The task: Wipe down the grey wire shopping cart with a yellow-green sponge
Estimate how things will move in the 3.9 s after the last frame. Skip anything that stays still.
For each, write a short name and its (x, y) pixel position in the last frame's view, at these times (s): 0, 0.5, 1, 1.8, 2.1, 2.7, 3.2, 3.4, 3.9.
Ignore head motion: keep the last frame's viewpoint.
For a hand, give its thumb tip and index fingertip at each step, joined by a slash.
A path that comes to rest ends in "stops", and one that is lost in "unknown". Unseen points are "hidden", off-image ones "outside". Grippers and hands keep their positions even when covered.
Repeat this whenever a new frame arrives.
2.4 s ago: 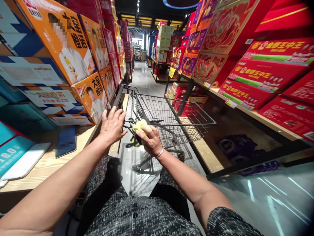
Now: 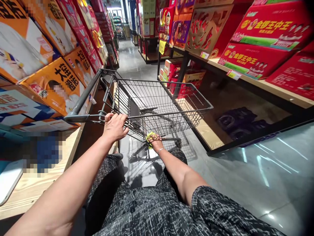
yellow-green sponge: (151, 138) (143, 120) (154, 135) (186, 112) (188, 111) (153, 116) (165, 141) (166, 130) (172, 131)
grey wire shopping cart: (152, 109) (152, 109) (150, 108) (148, 110) stops
left hand: (127, 126)/(128, 118) (131, 126)/(131, 115) (133, 126)/(133, 115) (129, 125)/(132, 117) (129, 125)/(132, 117) (129, 125)/(132, 117) (130, 125)/(133, 118) (131, 125)/(134, 116) (146, 126)/(149, 114)
right hand: (149, 140)/(147, 141) (144, 126)/(139, 123) (157, 138)/(152, 135) (191, 117)/(186, 109) (188, 117)/(186, 109) (154, 122)/(149, 120) (167, 143)/(163, 139) (169, 134)/(165, 128) (171, 135)/(169, 130)

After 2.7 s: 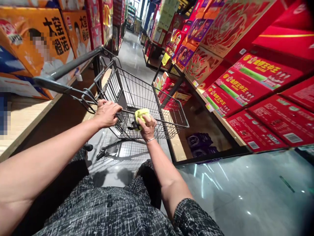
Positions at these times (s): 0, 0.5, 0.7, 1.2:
yellow-green sponge: (141, 117) (143, 143) (148, 133) (153, 136)
left hand: (116, 117)/(122, 111) (116, 118)/(122, 112) (117, 118)/(124, 110) (132, 124)/(139, 114)
right hand: (141, 123)/(137, 119) (144, 145)/(141, 141) (150, 138)/(148, 131) (151, 139)/(150, 134)

